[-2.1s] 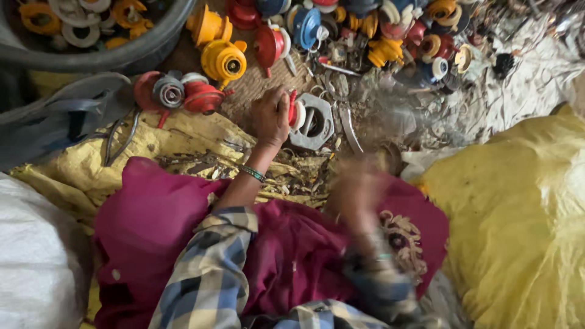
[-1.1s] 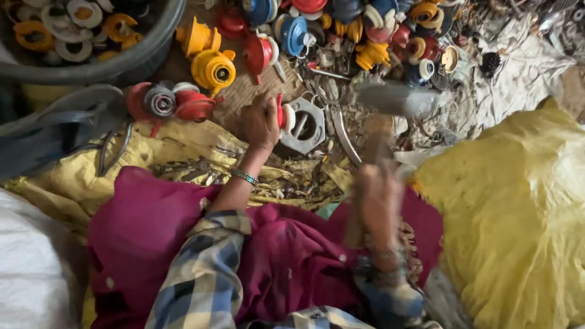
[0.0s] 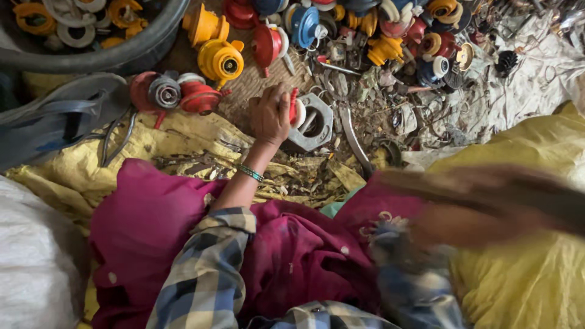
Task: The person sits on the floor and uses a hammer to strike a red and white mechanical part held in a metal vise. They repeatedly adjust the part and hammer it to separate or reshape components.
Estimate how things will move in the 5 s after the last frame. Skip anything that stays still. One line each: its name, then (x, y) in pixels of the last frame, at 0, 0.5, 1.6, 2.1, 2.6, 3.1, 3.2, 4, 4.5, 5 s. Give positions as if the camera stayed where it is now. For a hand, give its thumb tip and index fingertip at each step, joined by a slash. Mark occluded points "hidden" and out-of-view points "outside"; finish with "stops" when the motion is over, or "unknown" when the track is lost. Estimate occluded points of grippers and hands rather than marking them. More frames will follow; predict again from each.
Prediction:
red and white gas regulator: (295, 110) (287, 107) (271, 115) (281, 111) (306, 129) (314, 136) (314, 136) (309, 136) (289, 116) (285, 109)
wooden-handled hammer: (503, 194) (509, 168) (342, 158) (318, 164) (307, 173) stops
left hand: (286, 95)/(287, 84) (277, 93)/(277, 82) (277, 139)/(283, 99) (278, 89)/(278, 83) (294, 105)/(301, 109) (321, 121)/(317, 102) (321, 125)/(315, 105) (312, 109)/(313, 107) (291, 103)/(278, 102) (284, 85)/(273, 88)
right hand: (460, 176)/(495, 181) (448, 186)/(449, 192) (345, 157)/(329, 169) (314, 168)/(328, 150) (301, 147)/(324, 115) (307, 158)/(325, 122) (309, 157)/(325, 122) (302, 155)/(319, 121) (361, 120)/(370, 106) (320, 157)/(318, 148)

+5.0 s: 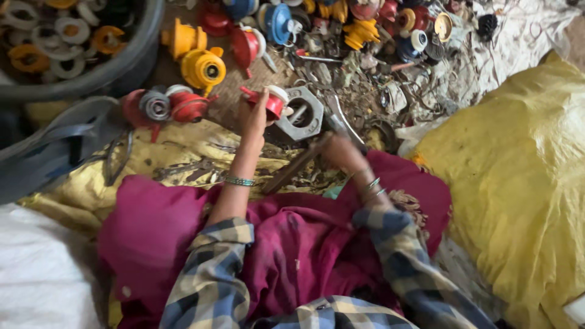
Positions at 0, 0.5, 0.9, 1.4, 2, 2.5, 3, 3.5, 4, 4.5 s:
red and white gas regulator: (273, 103) (278, 103) (258, 73) (265, 67) (276, 100) (272, 101) (275, 116) (272, 119) (276, 115) (283, 115)
wooden-handled hammer: (300, 164) (295, 169) (314, 180) (265, 141) (241, 198) stops
curved metal sickle blade: (346, 126) (346, 126) (346, 126) (346, 126) (348, 129) (348, 129) (351, 121) (367, 101) (342, 116) (308, 113)
left hand: (268, 80)/(259, 86) (274, 75)/(270, 88) (224, 53)/(240, 50) (228, 54)/(238, 46) (260, 73)/(263, 82) (253, 78)/(262, 86) (272, 74)/(266, 86) (270, 85)/(270, 94) (262, 83)/(258, 89) (269, 91)/(268, 100)
right hand: (318, 147)/(315, 139) (290, 149)/(291, 157) (320, 164)/(326, 155) (269, 163)/(282, 132) (362, 141)/(365, 142) (357, 157)/(359, 147) (365, 151)/(370, 141) (372, 113)/(382, 113) (322, 144)/(317, 145) (304, 172)/(312, 149)

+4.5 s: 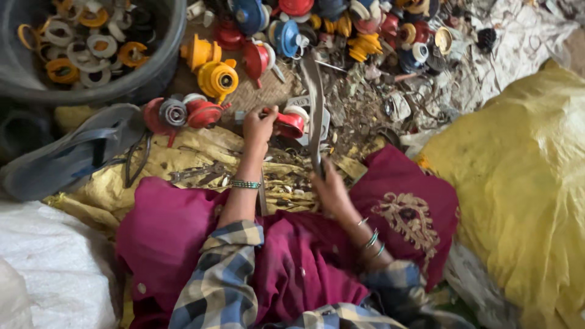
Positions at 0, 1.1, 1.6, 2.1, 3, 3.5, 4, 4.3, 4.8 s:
curved metal sickle blade: (316, 119) (344, 147) (518, 118) (513, 87) (432, 111) (550, 120) (431, 79) (427, 116) (337, 108)
right hand: (312, 178)/(320, 156) (356, 144)/(346, 142) (411, 127)/(435, 115) (448, 117)/(470, 101) (371, 119)/(381, 113) (520, 129)/(547, 100) (390, 129)/(394, 125) (365, 128)/(389, 113) (332, 152)/(331, 155)

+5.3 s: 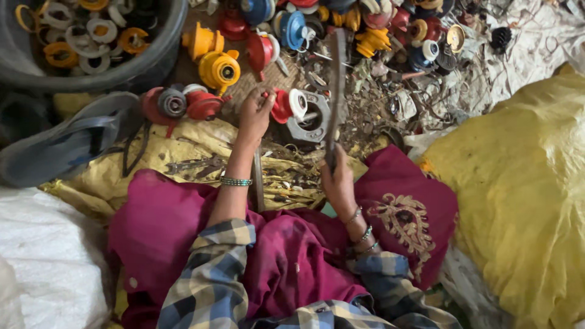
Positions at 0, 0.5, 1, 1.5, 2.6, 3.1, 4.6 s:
red and white gas regulator: (288, 105) (293, 121) (294, 109) (295, 107) (294, 102) (284, 95) (291, 94)
curved metal sickle blade: (335, 105) (315, 110) (315, 108) (309, 111) (474, 83) (354, 77) (484, 74)
left hand: (277, 89)/(278, 86) (289, 120)/(277, 106) (281, 114)/(278, 105) (287, 114)/(282, 111) (286, 108)/(279, 106) (276, 101)/(274, 98) (279, 102)/(279, 97)
right hand: (323, 163)/(336, 145) (313, 167)/(322, 150) (311, 164)/(321, 149) (313, 165)/(324, 145) (421, 145)/(411, 125) (341, 142)/(349, 134) (386, 131)/(397, 124)

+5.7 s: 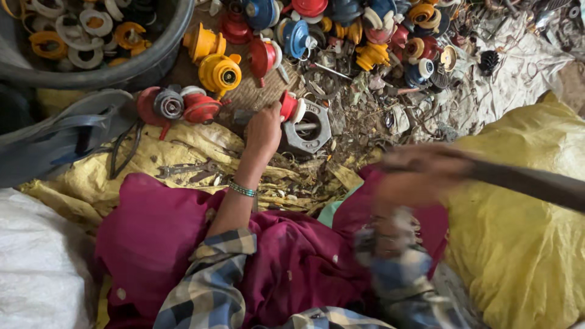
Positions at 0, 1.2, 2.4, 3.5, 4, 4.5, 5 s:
red and white gas regulator: (292, 107) (292, 108) (266, 99) (298, 131) (320, 130) (312, 137) (313, 139)
curved metal sickle blade: (512, 178) (460, 103) (362, 135) stops
left hand: (282, 111)/(278, 111) (281, 111)/(278, 110) (255, 101)/(260, 81) (293, 130)/(295, 119) (317, 136)/(311, 106) (307, 125)/(303, 109) (311, 129)/(304, 109)
right hand: (399, 153)/(409, 143) (426, 148)/(417, 130) (349, 144)/(345, 150) (322, 159)/(328, 106) (324, 142)/(320, 130) (309, 156)/(318, 130) (308, 158)/(320, 126)

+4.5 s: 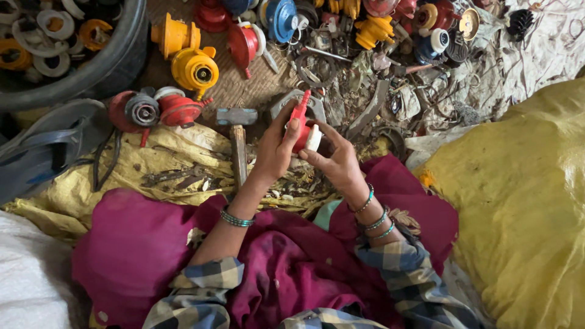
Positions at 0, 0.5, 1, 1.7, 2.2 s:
red and white gas regulator: (304, 132) (305, 136) (302, 137) (244, 89) (244, 88)
wooden-handled hammer: (239, 151) (239, 151) (239, 151) (256, 178) (261, 177)
left hand: (296, 122)/(294, 100) (300, 126)/(294, 102) (303, 127)/(297, 106) (205, 79)/(215, 68) (201, 65)/(210, 57)
right hand: (302, 154)/(312, 123) (300, 157)/(313, 120) (300, 159)/(310, 122) (248, 181)/(264, 156) (263, 146)/(250, 158)

